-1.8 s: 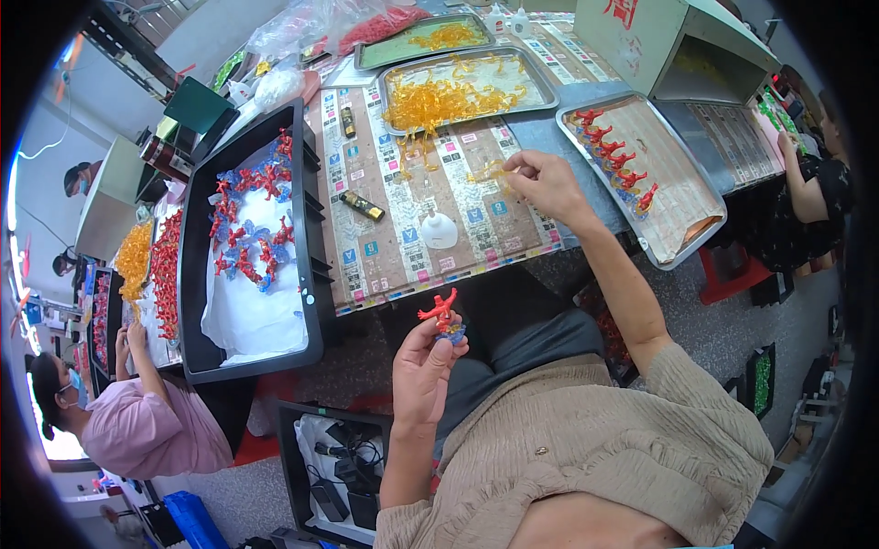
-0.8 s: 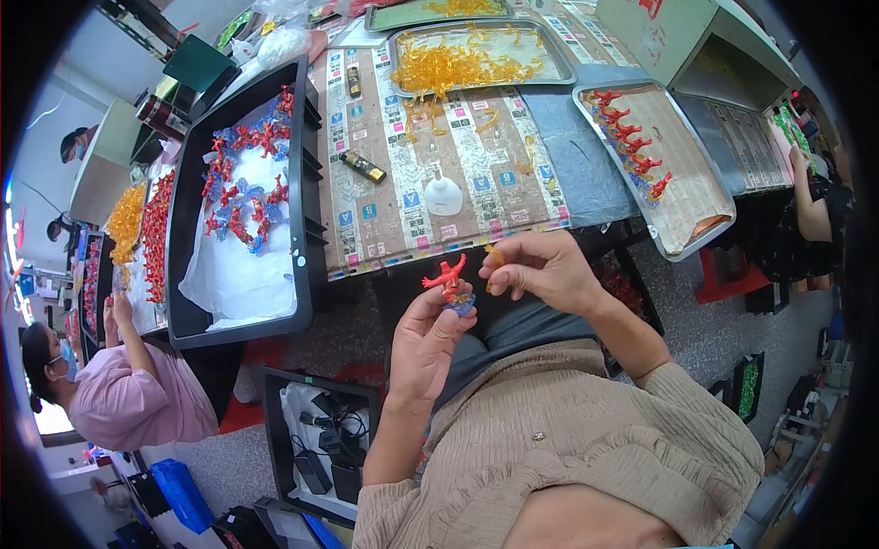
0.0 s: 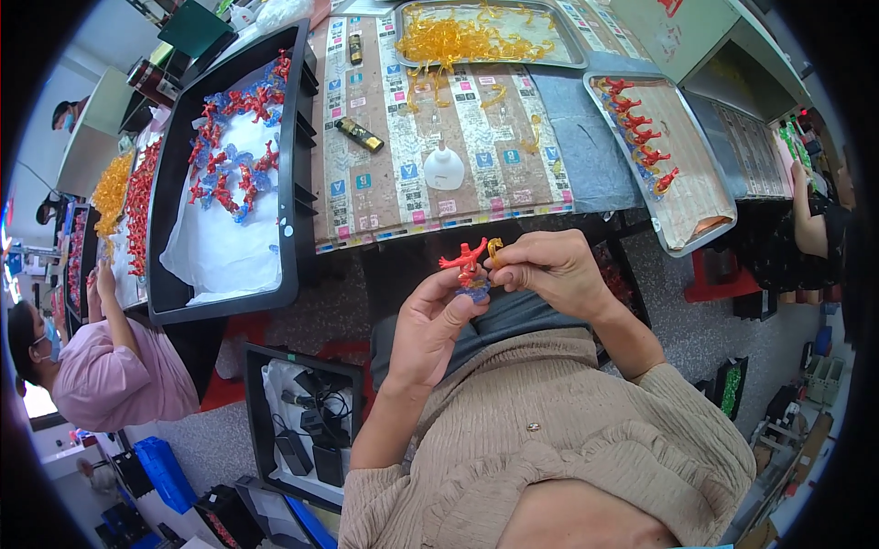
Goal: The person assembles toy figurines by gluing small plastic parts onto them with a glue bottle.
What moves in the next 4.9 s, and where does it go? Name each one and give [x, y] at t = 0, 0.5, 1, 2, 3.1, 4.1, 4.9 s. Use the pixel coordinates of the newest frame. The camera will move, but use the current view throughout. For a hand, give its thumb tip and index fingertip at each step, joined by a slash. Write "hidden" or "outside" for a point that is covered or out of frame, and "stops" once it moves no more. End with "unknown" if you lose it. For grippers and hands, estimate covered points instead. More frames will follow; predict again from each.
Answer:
red figurine with blue base: [468, 268] [482, 271] [483, 272] [485, 275] [487, 279] [490, 285] [495, 285]
curved translucent yellow plastic part: [494, 251] [489, 262] [488, 264] [487, 276] [478, 288] [480, 294] [484, 296]
left hand: [469, 298]/[469, 266] [483, 301]/[481, 272] [482, 300]/[485, 273] [483, 303]/[487, 275] [489, 308]/[495, 282] [494, 316]/[497, 287] [500, 317]/[501, 286]
right hand: [504, 277]/[492, 261] [499, 283]/[496, 269] [501, 286]/[499, 268] [516, 291]/[507, 276] [510, 293]/[511, 284] [508, 300]/[516, 292] [510, 302]/[520, 292]

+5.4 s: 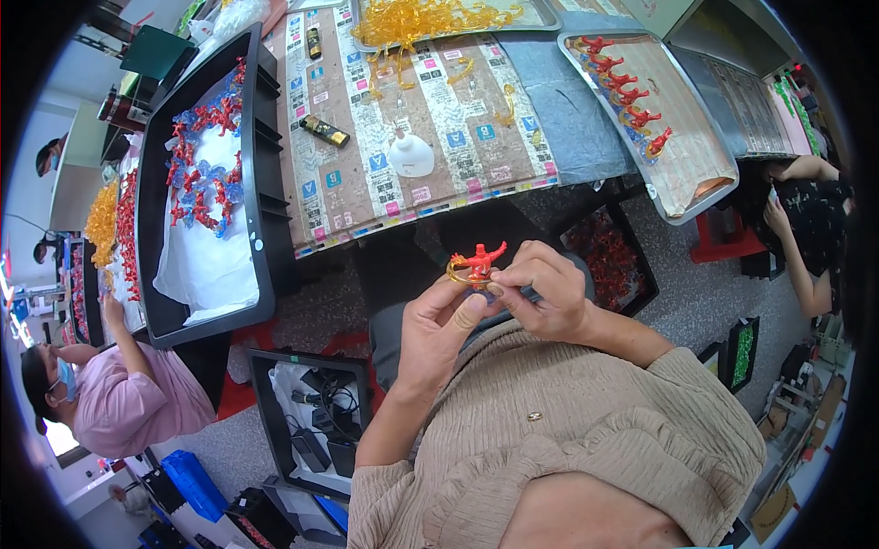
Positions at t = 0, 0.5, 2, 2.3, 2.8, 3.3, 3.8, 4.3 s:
red figurine with blue base: [479, 268] [471, 257] [502, 212] [498, 205] [500, 226] stops
curved translucent yellow plastic part: [466, 276] [478, 262] hidden hidden [504, 240] [504, 244] hidden hidden
left hand: [484, 300]/[487, 270] [473, 274]/[460, 253] [502, 240]/[492, 242] [492, 229]/[485, 226] [498, 256]/[488, 223] stops
right hand: [495, 287]/[500, 278] [487, 272]/[490, 258] [517, 215]/[530, 230] [504, 215]/[519, 222] [516, 237]/[481, 227] [515, 236]/[486, 245] stops

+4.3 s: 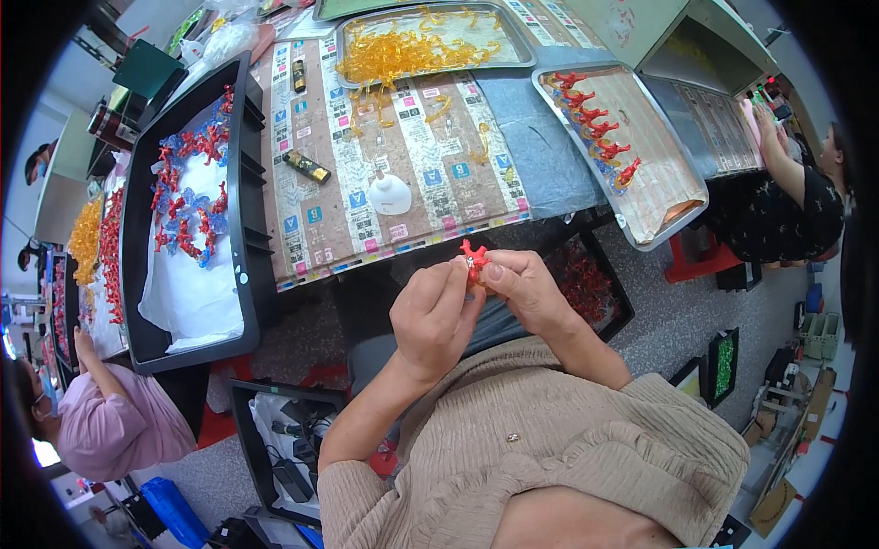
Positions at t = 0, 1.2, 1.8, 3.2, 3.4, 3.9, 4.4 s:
red figurine with blue base: [475, 264] [459, 280] [470, 282] [468, 279] [465, 279] [458, 289] [409, 302]
curved translucent yellow plastic part: hidden [453, 291] [464, 291] [459, 285] [455, 285] [447, 299] [397, 310]
left hand: [474, 286]/[467, 260] [459, 305]/[469, 279] [456, 300]/[477, 287] [454, 293]/[472, 288] [446, 289]/[470, 284] [449, 304]/[463, 289] [427, 309]/[422, 279]
right hand: [489, 265]/[461, 273] [488, 283]/[484, 289] [489, 288]/[493, 296] [491, 292]/[499, 287] [484, 294]/[495, 290] [484, 311]/[488, 300] [453, 322]/[449, 309]

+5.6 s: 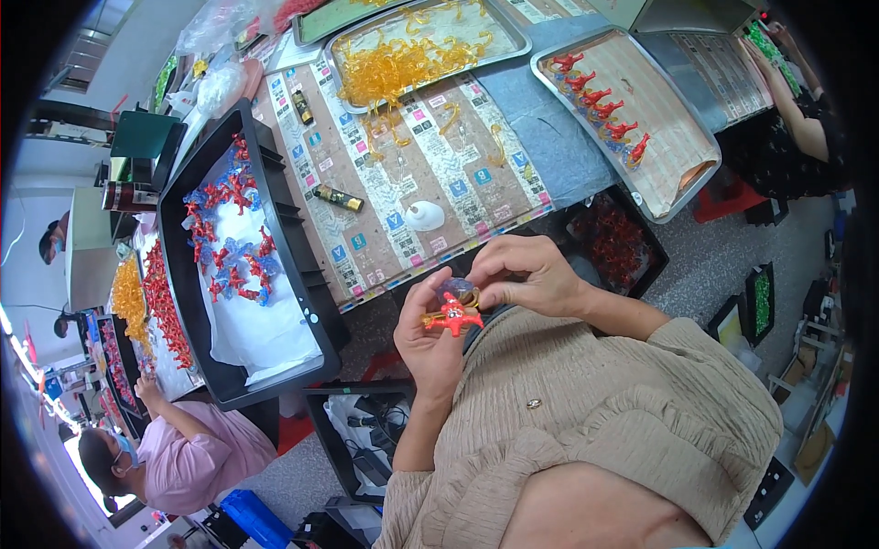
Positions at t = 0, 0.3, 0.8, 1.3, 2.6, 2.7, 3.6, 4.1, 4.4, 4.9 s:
red figurine with blue base: [455, 309] [464, 319] [470, 327] [471, 306] [468, 290] [468, 291] [465, 293] [462, 290] [455, 285] [433, 301]
curved translucent yellow plastic part: [448, 313] [457, 320] [464, 332] [463, 319] [463, 307] [463, 307] [457, 309] [456, 306] [451, 301] [436, 313]
left hand: [475, 310]/[435, 270] [482, 316]/[443, 279] [491, 330]/[461, 290] [495, 318]/[470, 292] [486, 318]/[477, 289] [483, 316]/[475, 291] [474, 312]/[468, 293] [476, 305]/[466, 293] [466, 300]/[455, 289] [439, 318]/[440, 298]
right hand: [483, 303]/[477, 282] [485, 312]/[480, 289] [502, 322]/[496, 301] [502, 313]/[502, 298] [491, 305]/[490, 288] [490, 306]/[490, 290] [483, 307]/[489, 293] [485, 302]/[484, 290] [485, 292]/[476, 278] [434, 220]/[426, 178]

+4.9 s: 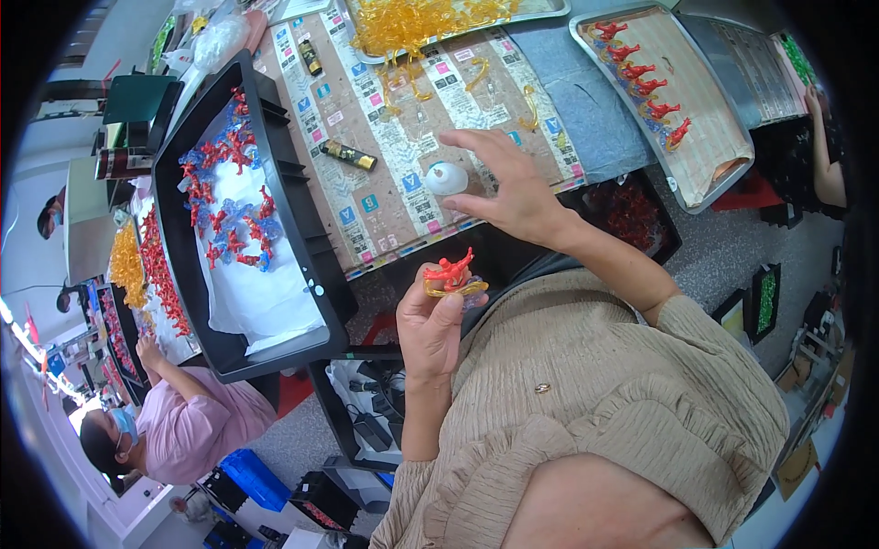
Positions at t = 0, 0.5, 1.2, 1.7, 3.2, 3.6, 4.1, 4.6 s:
red figurine with blue base: [452, 276] [453, 274] [468, 272] [470, 272] [479, 300] [477, 298] [432, 276] [465, 262]
curved translucent yellow plastic part: [455, 290] [453, 289] [463, 288] [464, 288] [482, 295] [480, 292] [437, 282] [466, 273]
white glue bottle: [446, 178] [549, 220] [559, 264] [561, 264] [575, 255] [577, 249] [503, 142] [500, 134]
left hand: [458, 295]/[458, 273] [466, 293]/[459, 274] [482, 291]/[472, 272] [485, 293]/[474, 272] [488, 314]/[477, 284] [486, 311]/[472, 282] [443, 293]/[432, 262] [469, 276]/[467, 251]
right hand: [456, 185]/[449, 138] [535, 251]/[529, 191] [545, 302]/[549, 250] [545, 298]/[552, 250] [555, 286]/[563, 241] [556, 279]/[567, 233] [504, 162]/[504, 126] [511, 228]/[507, 199]

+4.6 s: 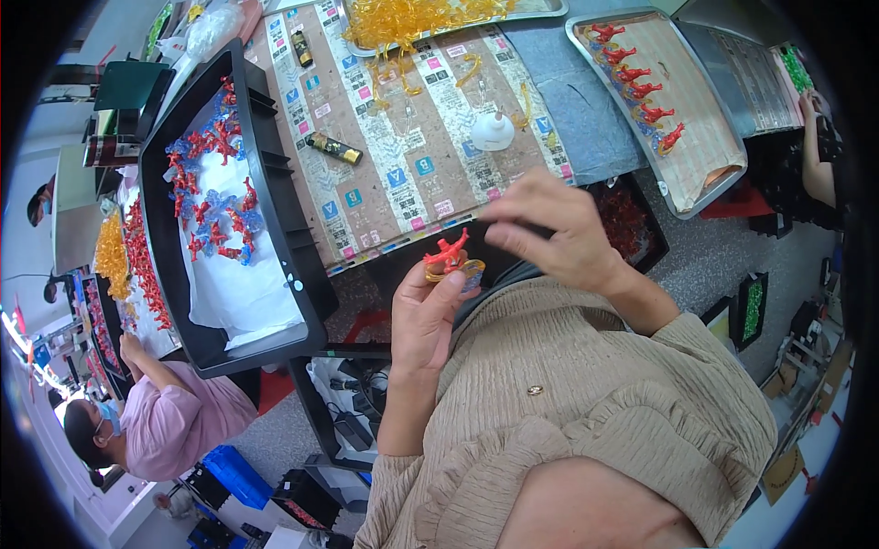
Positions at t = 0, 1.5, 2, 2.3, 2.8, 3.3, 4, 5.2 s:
red figurine with blue base: [450, 261] [478, 245] [480, 251] [480, 245] [468, 239] [479, 237] [483, 245] [489, 247]
curved translucent yellow plastic part: [452, 272] [469, 256] [472, 264] [472, 257] [464, 251] [470, 249] [476, 259] [481, 256]
left hand: [455, 274]/[453, 249] [468, 263]/[479, 239] [484, 266]/[484, 244] [480, 258]/[488, 242] [468, 251]/[474, 235] [477, 248]/[488, 237] [501, 277]/[488, 241] [496, 276]/[492, 249]
right hand: [500, 226]/[497, 197] [502, 254]/[508, 247] [509, 265]/[508, 253] [510, 255]/[508, 249] [510, 267]/[486, 240] [510, 266]/[495, 240] [512, 256]/[508, 241] [513, 254]/[513, 254]

